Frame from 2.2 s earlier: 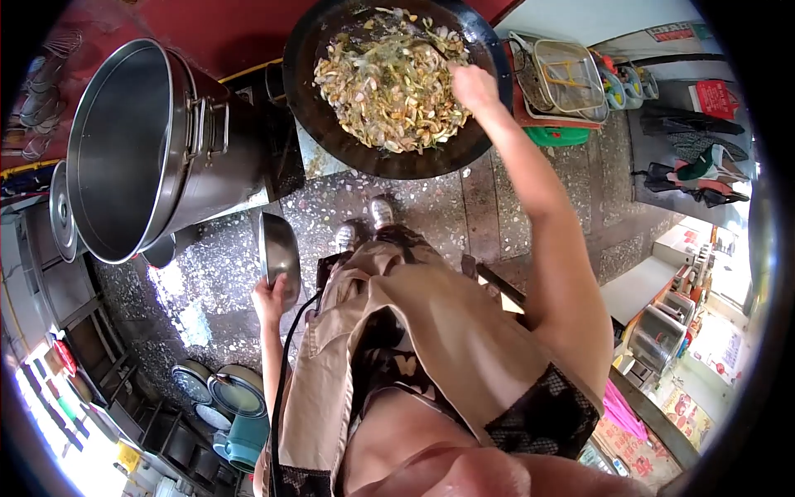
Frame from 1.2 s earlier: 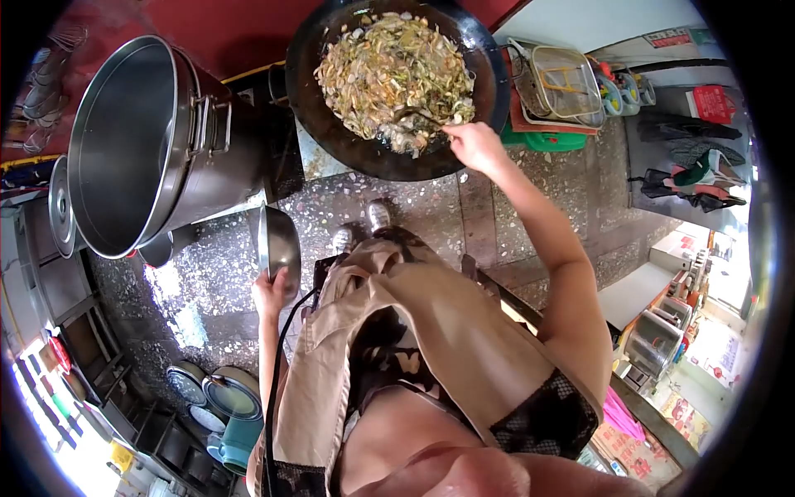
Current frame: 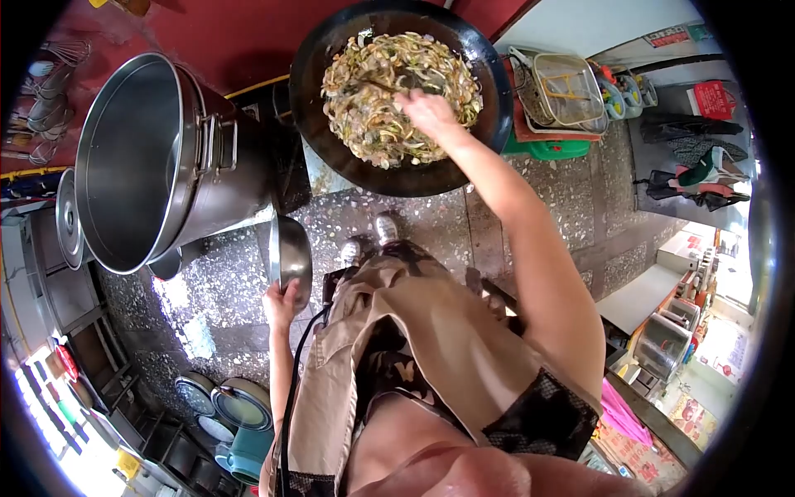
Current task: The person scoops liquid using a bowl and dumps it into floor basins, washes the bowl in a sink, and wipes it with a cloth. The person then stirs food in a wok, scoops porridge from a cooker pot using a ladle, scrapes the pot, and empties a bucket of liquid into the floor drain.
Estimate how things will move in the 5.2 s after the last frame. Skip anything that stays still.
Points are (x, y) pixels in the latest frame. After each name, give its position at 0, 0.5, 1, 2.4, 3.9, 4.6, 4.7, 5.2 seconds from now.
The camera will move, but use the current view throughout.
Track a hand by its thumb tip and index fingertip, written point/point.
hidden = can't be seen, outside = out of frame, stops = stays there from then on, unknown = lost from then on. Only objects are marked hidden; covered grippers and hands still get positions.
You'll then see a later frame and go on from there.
stainless steel bowl: (291, 261) (299, 258) (302, 251) (299, 258) (296, 253) (306, 252) stops
small metal ladle: (374, 84) (463, 116) (441, 31) (364, 132) (406, 121) (416, 104) (408, 90) (400, 132)
left hand: (295, 282)/(290, 285) (304, 281)/(299, 281) (311, 277)/(303, 278) (309, 282)/(303, 281) (303, 280)/(296, 279) (311, 279)/(305, 280) stops
right hand: (414, 103)/(407, 96) (464, 136)/(465, 125) (469, 57)/(460, 45) (402, 153)/(392, 135) (438, 138)/(423, 124) (449, 121)/(435, 109) (446, 115)/(430, 102) (440, 150)/(421, 138)

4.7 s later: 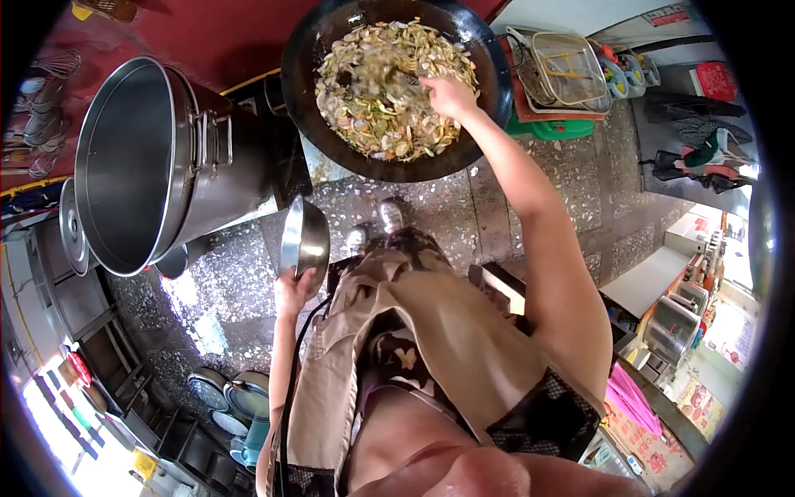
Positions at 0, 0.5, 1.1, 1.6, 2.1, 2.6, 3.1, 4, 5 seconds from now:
stainless steel bowl: (306, 244) (305, 243) (308, 241) (302, 241) (303, 237) (305, 236) (307, 247) (519, 327) (642, 277)
small metal ladle: (401, 73) (395, 116) (455, 65) (373, 38) (383, 23) (451, 54) (427, 108) (484, 448) hidden
left hand: (312, 272)/(306, 272) (313, 268)/(306, 270) (315, 268)/(307, 269) (313, 268)/(303, 271) (313, 265)/(304, 266) (312, 261)/(303, 264) (315, 272)/(302, 269) (506, 335)/(502, 323) (638, 266)/(639, 269)
right hand: (442, 96)/(425, 84) (438, 133)/(417, 121) (458, 85)/(454, 79) (408, 64)/(390, 51) (402, 43)/(389, 26) (458, 79)/(455, 64) (443, 152)/(440, 163) (460, 444)/(453, 439) (627, 292)/(623, 287)

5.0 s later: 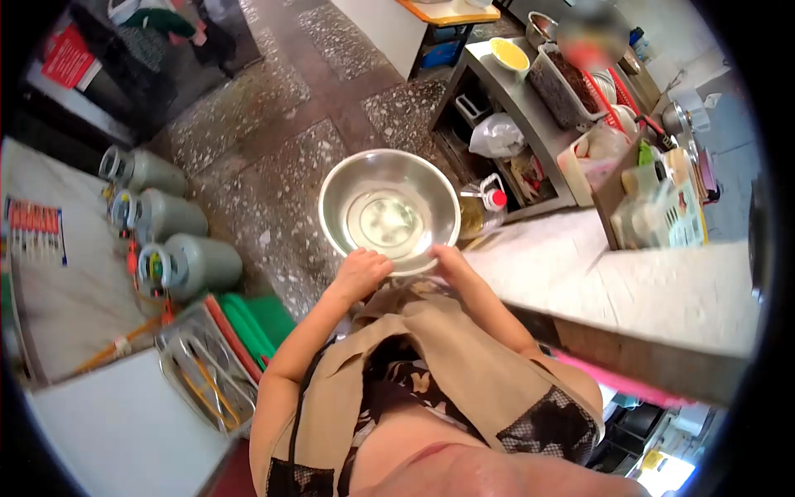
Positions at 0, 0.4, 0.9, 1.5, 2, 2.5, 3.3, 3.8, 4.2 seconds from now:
stainless steel bowl: (389, 212) (311, 72) outside outside outside outside outside (95, 37) (80, 59)
left hand: (379, 273)/(384, 270) outside outside outside outside outside outside (97, 1)/(98, 0) (75, 34)/(74, 34)
right hand: (428, 250)/(420, 250) (347, 65)/(343, 75) outside outside outside outside outside (102, 21)/(103, 21) (85, 44)/(86, 45)

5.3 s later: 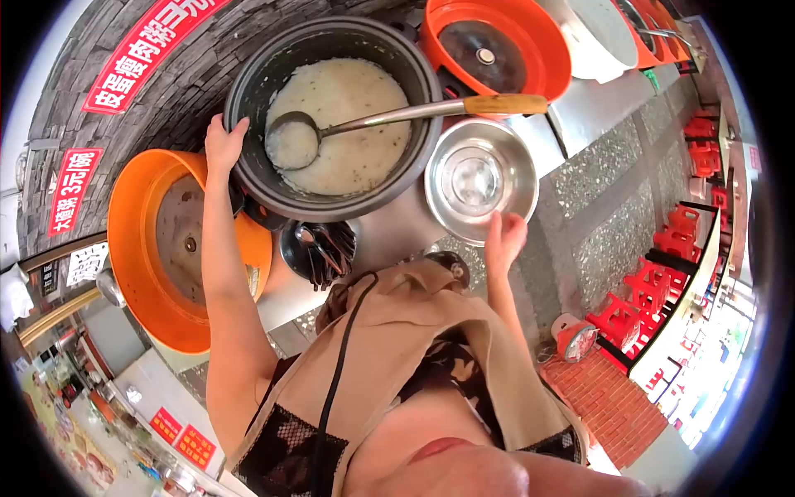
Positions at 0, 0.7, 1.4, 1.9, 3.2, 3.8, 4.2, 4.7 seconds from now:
stainless steel bowl: (481, 180) (501, 176) (501, 176) (501, 176) (479, 172) (476, 160) (476, 160) hidden
dark rice cooker inner pot: (333, 118) (314, 123) (543, 337) (500, 362) (488, 361) (429, 337) (410, 371) (327, 380)
long ladle with wooden handle: (397, 117) (423, 122) (561, 255) (581, 339) (591, 322) (485, 318) (442, 327) (321, 373)
left hand: (244, 120)/(224, 115) (141, 166)/(127, 113) (499, 436)/(459, 432) (484, 418)/(466, 422) (492, 437)/(464, 443) (469, 422)/(443, 428) (440, 427)/(419, 432) (357, 423)/(351, 425)
right hand: (493, 213)/(507, 216) (463, 184)/(455, 177) (609, 213)/(594, 191) (639, 332)/(602, 327) (516, 185)/(521, 184) (441, 250)/(438, 258) (406, 320)/(414, 305) (300, 328)/(303, 321)

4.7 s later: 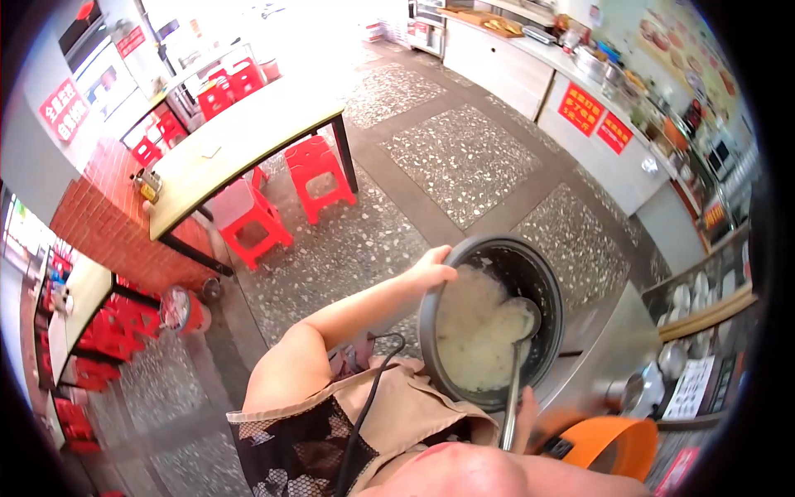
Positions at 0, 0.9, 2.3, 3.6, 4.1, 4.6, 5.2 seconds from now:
dark rice cooker inner pot: (491, 323) (636, 172) (724, 227) (746, 294) hidden hidden hidden
long ladle with wooden handle: (514, 379) (655, 198) (717, 229) (740, 284) hidden hidden hidden
left hand: (452, 277)/(458, 264) (617, 147)/(614, 143) unknown
right hand: (526, 389)/(521, 392) (660, 209)/(657, 211) (718, 227)/(716, 231) (742, 284)/(740, 286) unknown

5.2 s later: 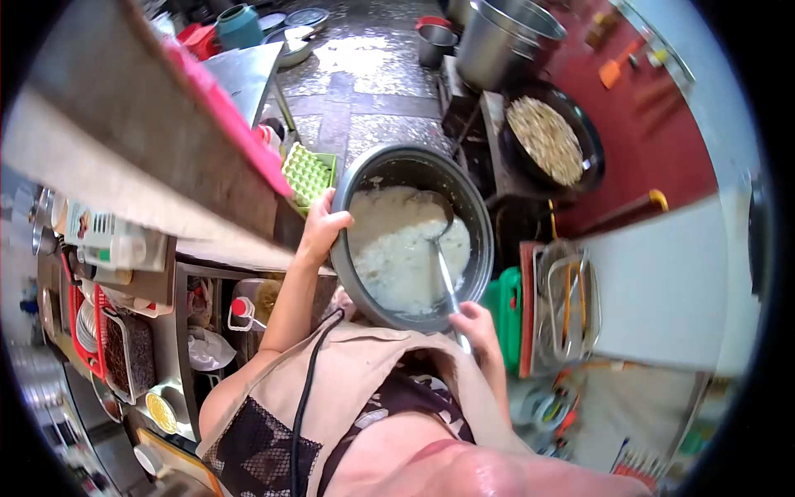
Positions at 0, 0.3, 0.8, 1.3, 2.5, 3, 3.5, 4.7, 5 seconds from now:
dark rice cooker inner pot: (411, 237) (382, 87) (354, 4) outside outside outside stops
long ladle with wooden handle: (448, 283) (422, 119) (385, 21) outside (223, 7) (227, 6) (232, 6) (223, 8) (231, 13)
left hand: (349, 216)/(349, 199) (339, 73)/(336, 69) outside outside outside outside stops
right hand: (451, 316)/(453, 313) (433, 136)/(432, 137) (394, 24)/(393, 27) outside (221, 7)/(220, 9) (226, 7)/(228, 7) (234, 9)/(235, 7) (226, 11)/(226, 9) (235, 14)/(235, 13)

